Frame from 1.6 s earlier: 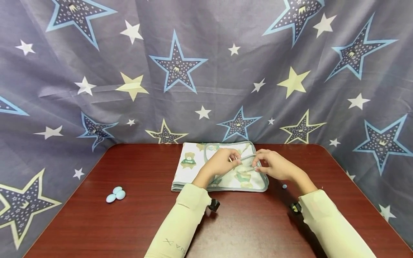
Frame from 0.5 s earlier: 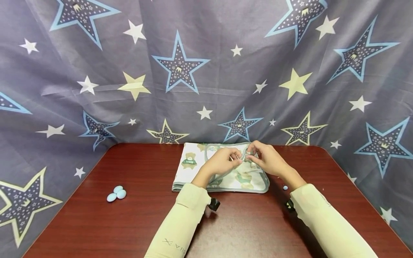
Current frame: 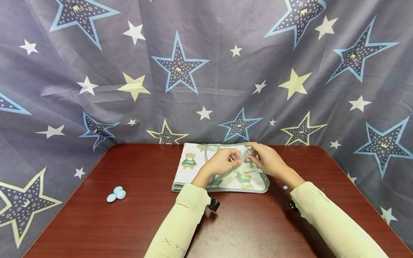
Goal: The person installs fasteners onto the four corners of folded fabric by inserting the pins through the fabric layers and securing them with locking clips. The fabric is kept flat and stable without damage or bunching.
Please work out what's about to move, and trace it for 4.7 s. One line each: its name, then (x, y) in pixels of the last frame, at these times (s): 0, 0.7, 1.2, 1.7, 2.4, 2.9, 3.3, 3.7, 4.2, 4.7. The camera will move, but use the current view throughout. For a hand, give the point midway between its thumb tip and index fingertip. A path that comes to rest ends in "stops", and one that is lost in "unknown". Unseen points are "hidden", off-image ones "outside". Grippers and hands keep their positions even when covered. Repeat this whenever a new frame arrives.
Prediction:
left hand: (235, 161) (235, 161) (233, 161) (209, 162) (159, 174) (125, 184) (120, 187) (122, 191) (122, 192) (121, 197)
right hand: (240, 151) (241, 153) (241, 155) (240, 156) (240, 161) stops

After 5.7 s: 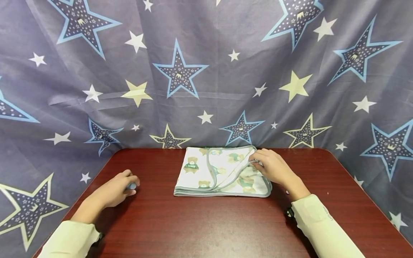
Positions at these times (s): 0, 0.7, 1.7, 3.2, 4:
large light blue fastener cap: (132, 186) (174, 168) (224, 156) (243, 155) (243, 158)
left hand: (134, 188) (173, 168) (221, 155) (239, 155) (240, 158)

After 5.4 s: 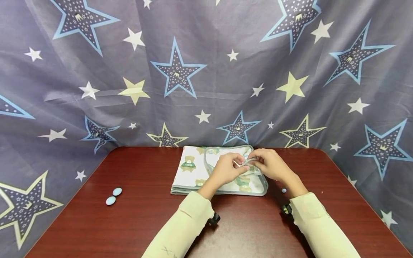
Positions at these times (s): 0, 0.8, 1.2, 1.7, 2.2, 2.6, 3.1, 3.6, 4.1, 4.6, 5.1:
small blue fastener pin: hidden (282, 178) (282, 178) (282, 178) (283, 180) (281, 179) (278, 176) (273, 174) (268, 173) (266, 169) (261, 171)
left hand: (241, 164) (231, 155) (210, 148) (203, 154) (202, 155) (200, 152) (225, 169) (244, 192) (244, 189) (245, 180) (243, 168)
right hand: (244, 161) (257, 165) (268, 173) (276, 175) (276, 181) (275, 178) (271, 176) (266, 175) (260, 174) (258, 169) (255, 172)

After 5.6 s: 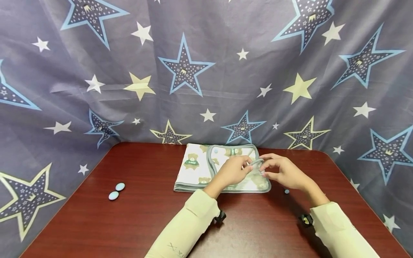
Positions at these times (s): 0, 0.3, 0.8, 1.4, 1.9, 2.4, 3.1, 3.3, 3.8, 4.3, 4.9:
large light blue fastener cap: (120, 186) (120, 186) (120, 186) (120, 186) (120, 186) (120, 186) (121, 188) (122, 188) (123, 189) (126, 188) (139, 176)
left hand: (247, 166) (247, 166) (248, 168) (248, 167) (246, 169) (218, 174) (152, 185) (137, 189) (122, 190) (124, 187) (138, 176)
right hand: (256, 173) (253, 172) (252, 168) (251, 162) stops

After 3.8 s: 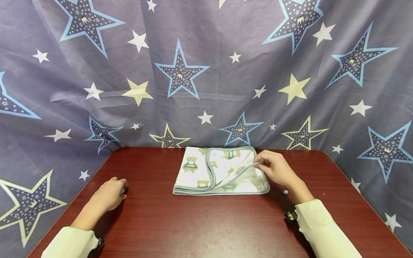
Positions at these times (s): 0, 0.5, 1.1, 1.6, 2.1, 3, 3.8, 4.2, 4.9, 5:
large light blue fastener cap: (123, 191) (126, 189) (138, 178) (156, 169) (180, 165) (218, 162) (243, 158) (248, 156) stops
left hand: (122, 191) (124, 189) (138, 177) (156, 169) (178, 165) (216, 163) (240, 157) (243, 154) stops

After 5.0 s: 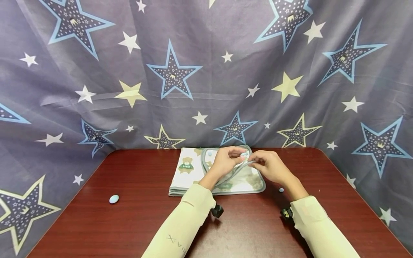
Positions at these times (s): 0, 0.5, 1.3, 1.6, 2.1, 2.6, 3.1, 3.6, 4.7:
small blue fastener pin: (281, 190) (281, 190) (281, 190) (281, 190) (281, 190) (281, 190) (281, 190) (281, 191) (276, 183)
left hand: (239, 154) (240, 156) (239, 157) (238, 166) (236, 163) (215, 150) (202, 156) (201, 158) (241, 185)
right hand: (244, 164) (243, 163) (244, 162) (244, 162) (247, 163) (259, 169) (267, 182) (275, 191) (268, 184)

